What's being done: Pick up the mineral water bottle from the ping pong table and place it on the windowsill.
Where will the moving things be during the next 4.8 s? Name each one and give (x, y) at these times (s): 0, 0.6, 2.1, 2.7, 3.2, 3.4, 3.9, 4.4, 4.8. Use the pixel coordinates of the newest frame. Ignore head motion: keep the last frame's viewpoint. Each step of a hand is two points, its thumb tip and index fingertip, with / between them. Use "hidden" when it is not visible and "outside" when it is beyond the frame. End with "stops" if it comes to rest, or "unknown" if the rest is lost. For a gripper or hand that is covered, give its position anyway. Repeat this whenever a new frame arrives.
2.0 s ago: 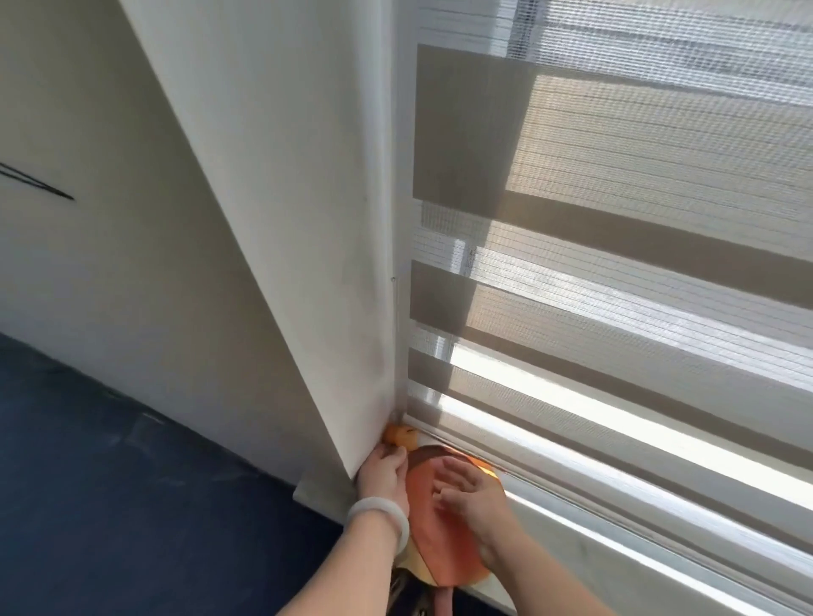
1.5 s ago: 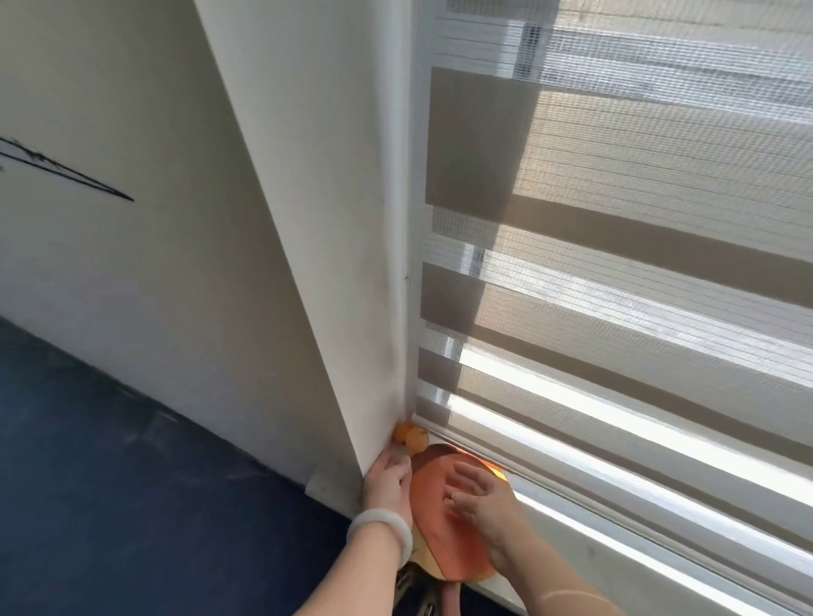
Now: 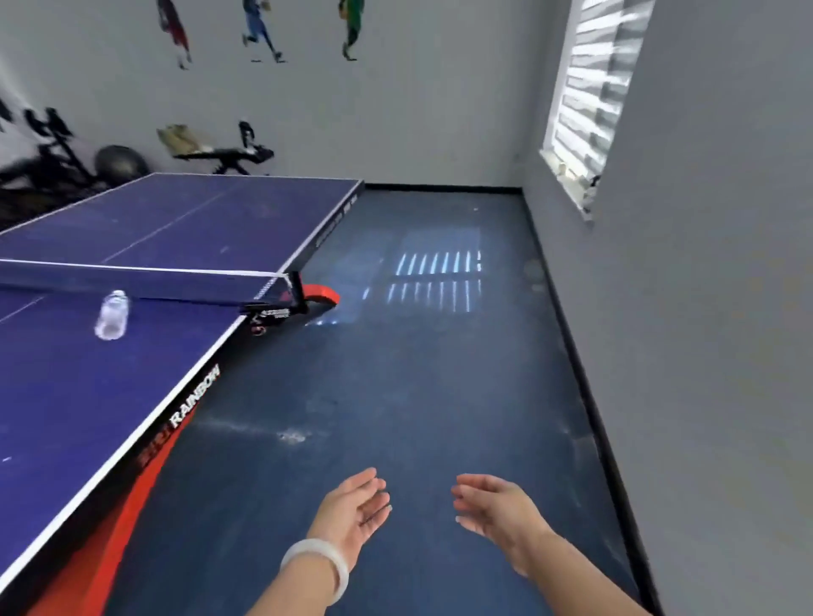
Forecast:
clear water bottle with blue label: (112, 315) (112, 315) (104, 314) (125, 302) (218, 294) (287, 309) (519, 405) outside hidden
left hand: (378, 492)/(380, 480) (202, 380)/(204, 381) (95, 365)/(30, 371) (93, 361)/(32, 371) (182, 325)/(163, 326) (259, 331)/(254, 332) (460, 378)/(457, 372) outside/(791, 589) outside
right hand: (460, 495)/(458, 487) (274, 360)/(271, 362) (88, 320)/(128, 315) (119, 314)/(131, 313) (206, 315)/(220, 306) (271, 331)/(286, 321) (483, 421)/(513, 410) outside outside

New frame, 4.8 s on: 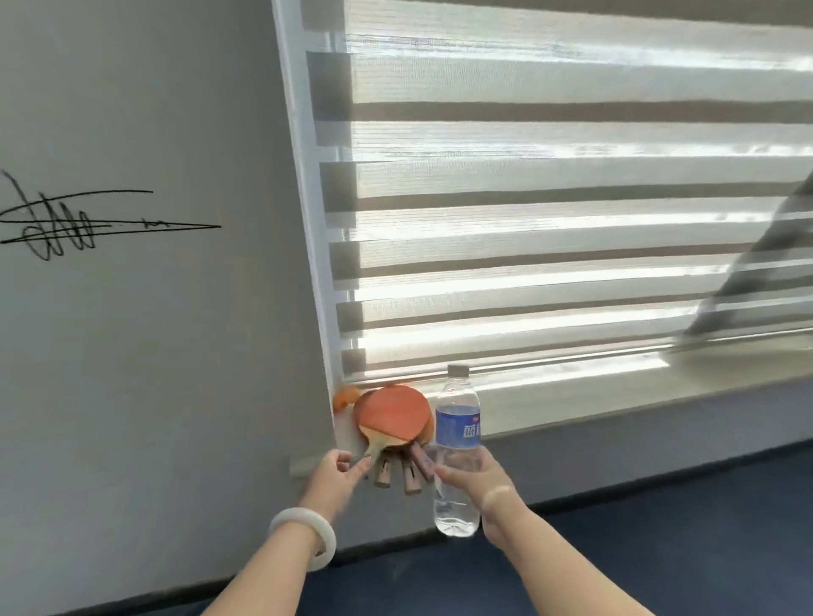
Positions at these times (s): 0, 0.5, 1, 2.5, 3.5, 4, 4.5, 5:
clear water bottle with blue label: (457, 451) (480, 386) (454, 368) (445, 365) hidden hidden hidden hidden
left hand: (369, 459)/(354, 460) (415, 410)/(404, 415) (412, 389)/(401, 396) (405, 406)/(388, 418) unknown
right hand: (434, 474)/(447, 454) (469, 405)/(474, 392) (445, 390)/(451, 373) (420, 420)/(419, 415) unknown

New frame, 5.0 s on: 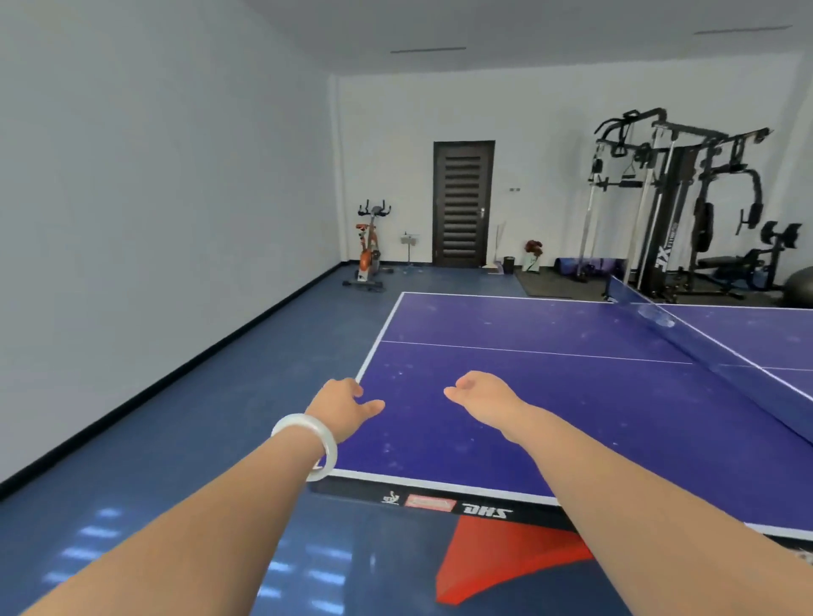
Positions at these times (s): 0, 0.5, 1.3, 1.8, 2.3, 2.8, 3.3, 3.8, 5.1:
left hand: (380, 399)/(360, 392) (220, 376)/(207, 376) (209, 305)/(204, 307) (273, 278)/(273, 278) (316, 256)/(316, 258) (367, 247)/(370, 248) (422, 242)/(425, 244) (476, 243)/(480, 244) (620, 255)/(625, 258)
right hand: (447, 386)/(457, 383) (279, 368)/(296, 368) (244, 310)/(252, 311) (293, 284)/(298, 287) (332, 261)/(339, 263) (376, 252)/(382, 255) (426, 249)/(432, 253) (474, 253)/(479, 257) (619, 263)/(622, 266)

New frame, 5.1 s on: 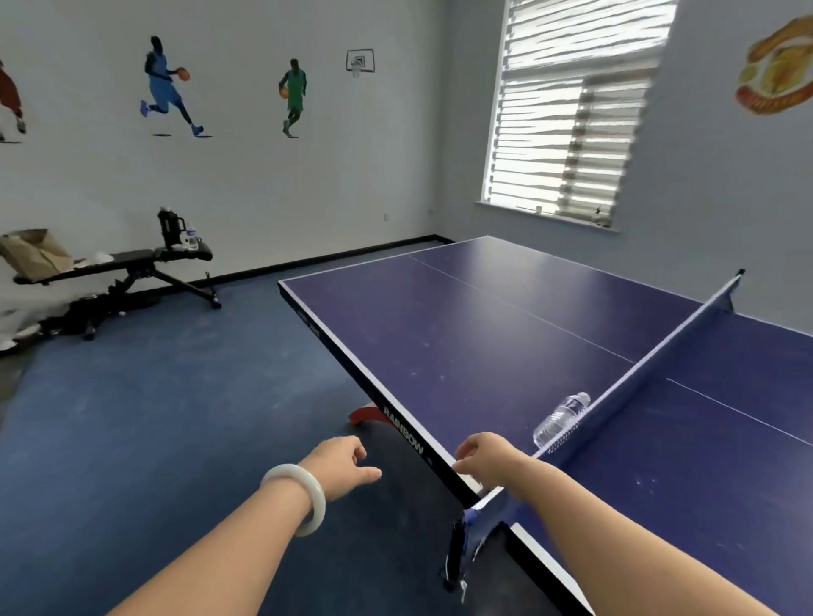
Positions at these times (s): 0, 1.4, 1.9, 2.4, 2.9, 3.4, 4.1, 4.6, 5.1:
clear water bottle with blue picture label: (561, 420) (566, 414) (554, 431) (547, 409) (587, 476) outside hidden hidden hidden
left hand: (378, 469)/(365, 458) (470, 419)/(474, 382) (470, 419)/(472, 382) (471, 407)/(474, 385) (525, 429)/(534, 426) outside unknown
right hand: (453, 468)/(458, 461) (551, 409)/(582, 416) (530, 421)/(557, 435) (517, 400)/(539, 405) (534, 460)/(569, 460) outside unknown

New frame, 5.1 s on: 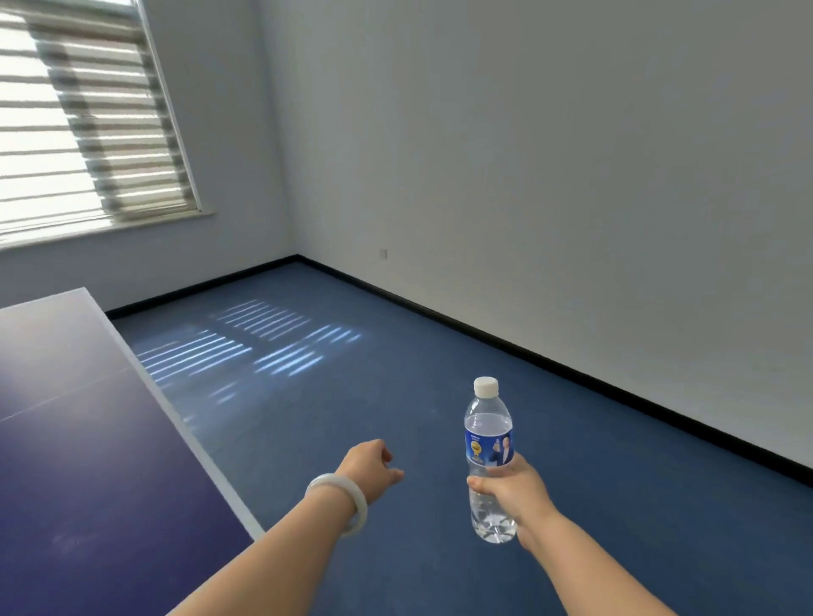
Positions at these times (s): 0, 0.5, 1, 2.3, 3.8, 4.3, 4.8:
clear water bottle with blue picture label: (489, 460) (418, 278) (338, 236) (145, 195) outside outside outside
left hand: (399, 470)/(389, 460) (372, 329)/(365, 328) (310, 280)/(299, 282) (125, 232)/(118, 237) outside outside outside
right hand: (468, 486)/(475, 462) (408, 311)/(412, 303) (335, 265)/(335, 260) (146, 215)/(144, 214) outside outside outside

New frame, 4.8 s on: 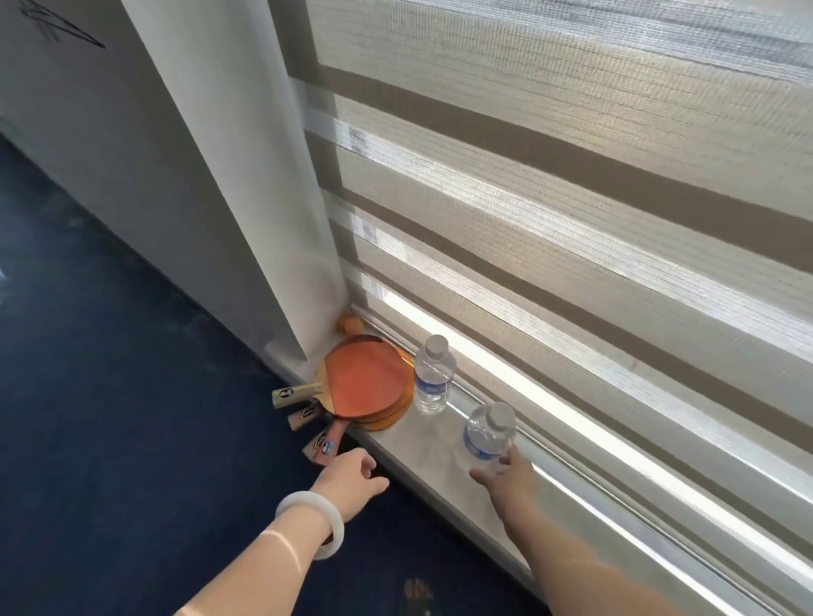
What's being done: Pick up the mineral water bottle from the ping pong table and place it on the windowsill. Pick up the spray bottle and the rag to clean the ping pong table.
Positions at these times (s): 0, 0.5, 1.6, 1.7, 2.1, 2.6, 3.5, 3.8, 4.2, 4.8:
clear water bottle with blue picture label: (486, 439) (464, 398) (464, 398) (464, 398) hidden hidden hidden hidden hidden hidden
left hand: (385, 476)/(376, 463) (380, 472)/(368, 458) (189, 492)/(179, 479) (105, 513)/(96, 501) outside outside outside outside outside outside
right hand: (469, 473)/(491, 446) (457, 445)/(479, 414) (269, 454)/(265, 431) (206, 455)/(206, 437) outside outside outside outside outside outside

